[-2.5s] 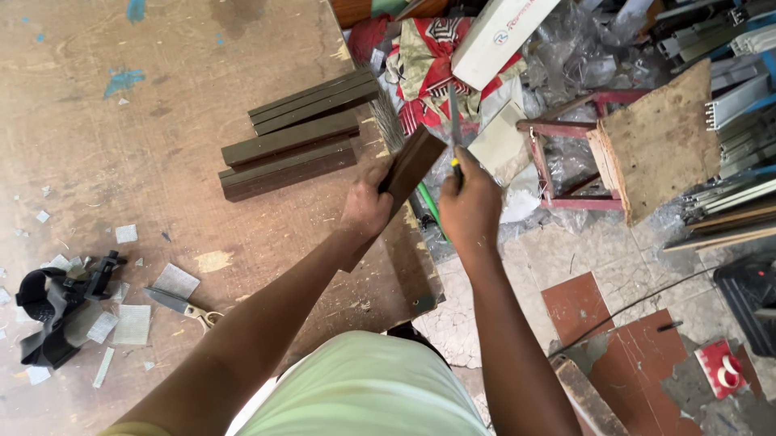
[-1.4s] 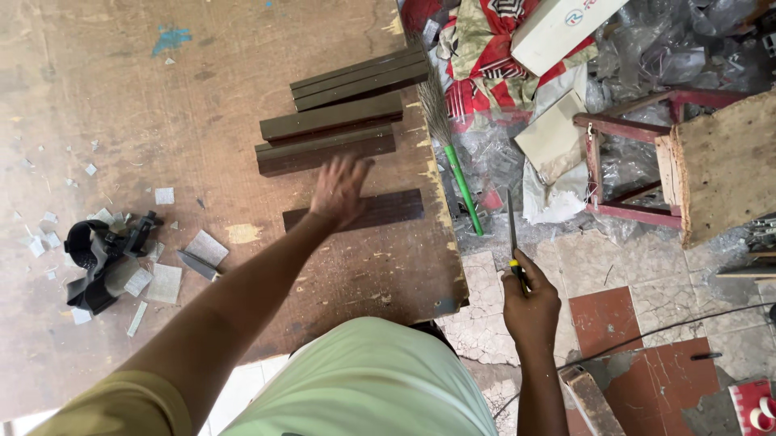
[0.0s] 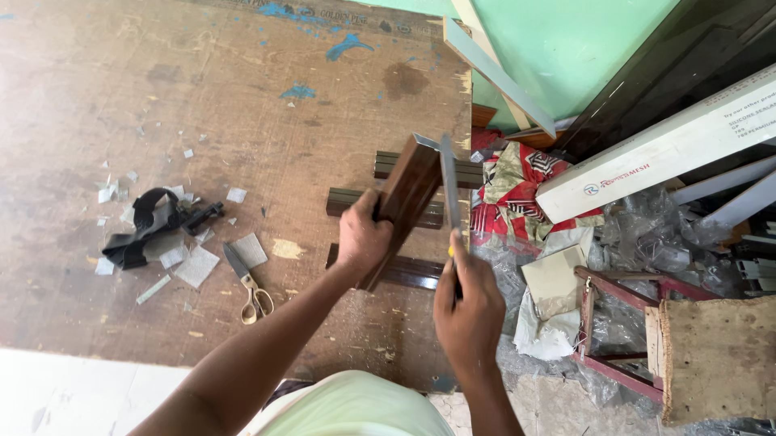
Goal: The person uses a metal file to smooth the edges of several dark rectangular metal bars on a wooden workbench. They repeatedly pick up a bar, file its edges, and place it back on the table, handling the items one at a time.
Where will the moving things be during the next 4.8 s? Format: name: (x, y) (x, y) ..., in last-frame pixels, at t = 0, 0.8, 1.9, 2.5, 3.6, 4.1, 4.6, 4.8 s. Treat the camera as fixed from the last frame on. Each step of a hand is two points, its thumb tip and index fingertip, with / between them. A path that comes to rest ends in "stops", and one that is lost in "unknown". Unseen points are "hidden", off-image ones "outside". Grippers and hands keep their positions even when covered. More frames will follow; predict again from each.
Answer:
metal file with yellow and black handle: (452, 218) (480, 269) (523, 242) (516, 230) (540, 272) (503, 352) (469, 327) (460, 314)
dark brown metal bar: (398, 212) (410, 219) (426, 273) (436, 260) (410, 298) (384, 297) (399, 294) (398, 293)
left hand: (380, 221)/(377, 209) (387, 242)/(387, 226) (406, 268)/(424, 264) (427, 254)/(441, 229) (422, 272)/(419, 287) (410, 314)/(433, 281) (420, 313)/(440, 276) (418, 311)/(440, 274)
right hand: (448, 264)/(458, 228) (478, 326)/(488, 283) (478, 275)/(497, 261) (494, 275)/(494, 270) (529, 306)/(544, 283) (483, 378)/(500, 361) (457, 353)/(468, 336) (453, 333)/(461, 322)

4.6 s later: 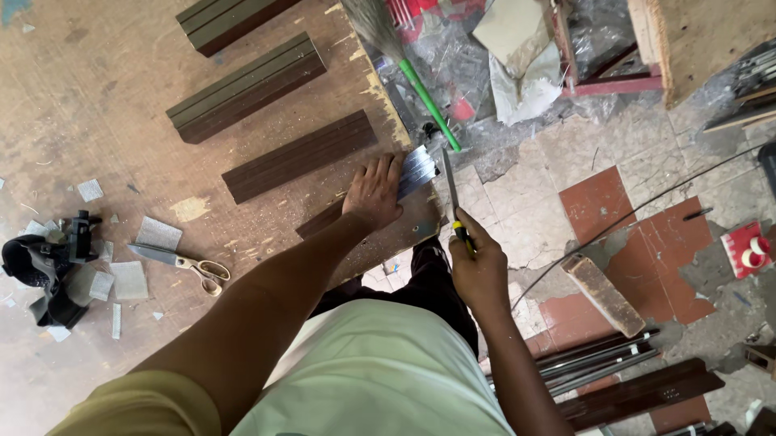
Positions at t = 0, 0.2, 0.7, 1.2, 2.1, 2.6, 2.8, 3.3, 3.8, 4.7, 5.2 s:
metal file with yellow and black handle: (455, 203) (438, 190) (436, 185) (435, 180) (430, 168) (444, 185) (466, 189) (515, 120) (549, 144) (582, 158) (547, 174)
dark brown metal bar: (366, 196) (364, 195) (362, 201) (362, 197) (363, 200) (364, 199) (363, 201) (433, 165) (423, 169) (384, 177) (300, 163)
left hand: (398, 205)/(397, 153) (394, 204)/(395, 150) (393, 209)/(391, 156) (395, 207)/(391, 153) (394, 209)/(391, 155) (388, 208)/(390, 158) (388, 200)/(385, 156) (435, 170)/(437, 108) (422, 152)/(421, 68) (371, 168)/(388, 104) (336, 160)/(344, 112)
right hand: (454, 240)/(458, 212) (440, 217)/(444, 196) (438, 210)/(439, 191) (444, 200)/(443, 185) (436, 181)/(432, 169) (455, 204)/(448, 189) (478, 210)/(470, 192) (538, 168)/(526, 132) (572, 213)/(565, 155) (579, 235)/(594, 180) (547, 227)/(552, 185)

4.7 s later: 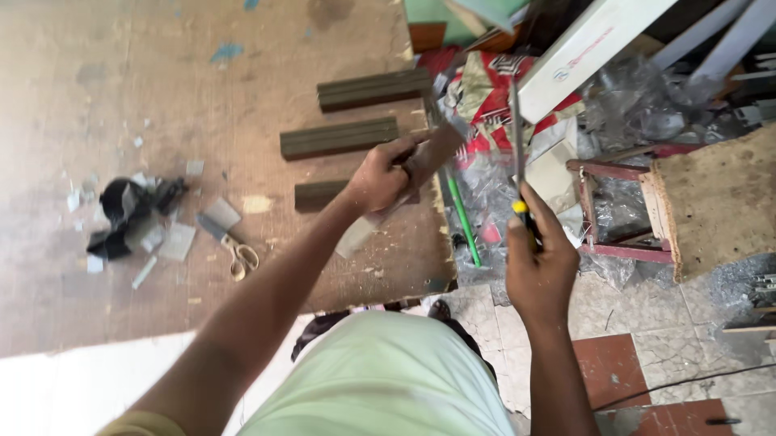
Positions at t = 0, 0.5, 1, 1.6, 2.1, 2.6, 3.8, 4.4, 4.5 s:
metal file with yellow and black handle: (518, 170) (513, 220) (488, 185) (459, 153) (441, 23) (443, 113) (450, 91) (471, 135) (455, 140)
dark brown metal bar: (403, 185) (346, 182) (340, 190) stops
dark brown metal bar: (375, 88) (375, 88) (375, 88) (360, 87) (391, 87) (402, 132) (414, 146) (409, 136) (406, 138)
left hand: (396, 179)/(421, 145) (371, 194)/(390, 162) (358, 143)/(362, 110) (374, 98)/(367, 65) (385, 84)/(377, 52) (401, 93)/(382, 78) (416, 108)/(395, 85) (412, 99)/(389, 77) (413, 100)/(390, 77)
right hand: (512, 223)/(525, 187) (506, 258)/(516, 231) (475, 220)/(493, 201) (461, 169)/(458, 164) (407, 67)/(430, 59) (444, 164)/(456, 122) (444, 158)/(461, 111) (462, 207)/(475, 157) (449, 209)/(459, 164)

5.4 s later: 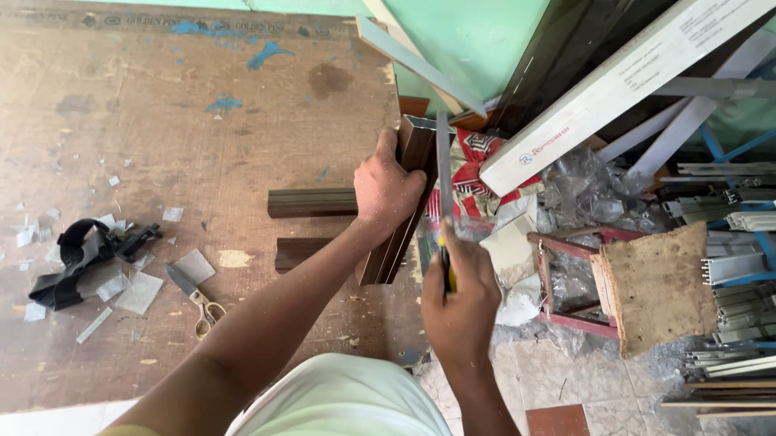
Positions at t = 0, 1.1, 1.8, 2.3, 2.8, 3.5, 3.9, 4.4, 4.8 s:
metal file with yellow and black handle: (445, 200) (434, 182) (478, 127) (393, 195) (434, 176) (447, 262) (483, 279) (496, 285) (500, 295)
dark brown metal bar: (403, 201) (403, 196) (408, 192) (371, 214) (375, 217) (422, 257) (406, 270) (384, 288) (376, 297)
left hand: (413, 172)/(398, 148) (414, 162)/(399, 136) (415, 169)/(403, 133) (381, 147)/(400, 156) (374, 152)/(400, 157) (425, 254)/(439, 232) (416, 280)/(427, 245) (398, 303)/(410, 270) (393, 312)/(407, 275)
right hand: (437, 255)/(447, 216) (427, 238)/(435, 198) (466, 192)/(481, 154) (410, 251)/(406, 215) (392, 237)/(414, 224) (402, 276)/(425, 278) (431, 299)/(450, 309) (452, 301)/(464, 313) (462, 311)/(468, 324)

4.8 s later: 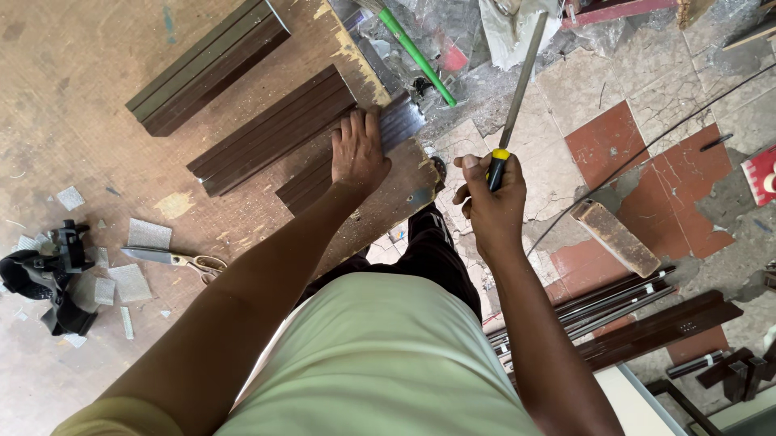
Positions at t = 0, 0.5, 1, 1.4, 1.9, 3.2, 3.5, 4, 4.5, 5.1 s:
metal file with yellow and black handle: (517, 107) (456, 144) (422, 74) (426, 86) (348, 19) outside outside (349, 2) outside outside
dark brown metal bar: (352, 155) (351, 155) (347, 127) (272, 114) (283, 68) (274, 47) (276, 55) (277, 56) (270, 55) (264, 53)
left hand: (380, 159)/(374, 106) (389, 157)/(376, 106) (389, 131)/(373, 87) (298, 104)/(289, 65) (322, 54)/(298, 10) (303, 35)/outside (305, 40)/(290, 0) (303, 45)/(288, 3) (302, 46)/(292, 4) (298, 49)/outside
right hand: (468, 159)/(481, 166) (457, 184)/(462, 146) (428, 99)/(428, 81) (433, 126)/(433, 98) (363, 51)/(360, 26) (368, 22)/(363, 6) (366, 19)/(358, 3) (365, 25)/(358, 5) (346, 17)/(341, 3) (354, 21)/(349, 9)

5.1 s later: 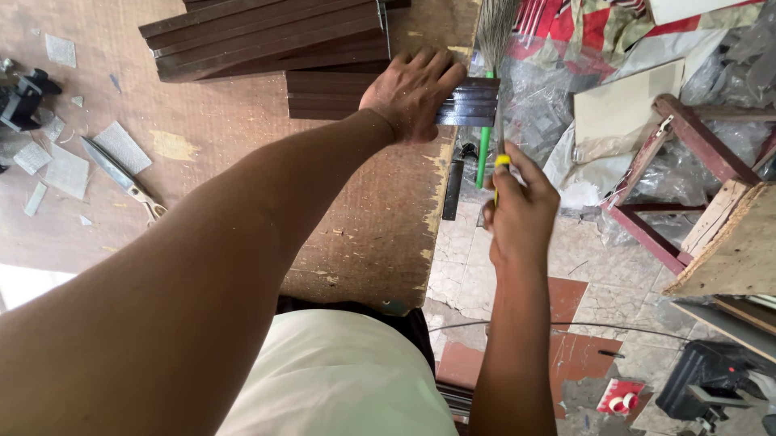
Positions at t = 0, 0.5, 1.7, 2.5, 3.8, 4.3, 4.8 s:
metal file with yellow and black handle: (501, 133) (501, 138) (497, 138) (496, 143) (501, 132) (495, 130) (493, 106)
right hand: (497, 173)/(502, 150) (493, 174)/(500, 149) (490, 172)/(497, 145) (491, 177)/(499, 152) (493, 168)/(501, 140) (488, 166)/(497, 139) (481, 145)/(494, 118)

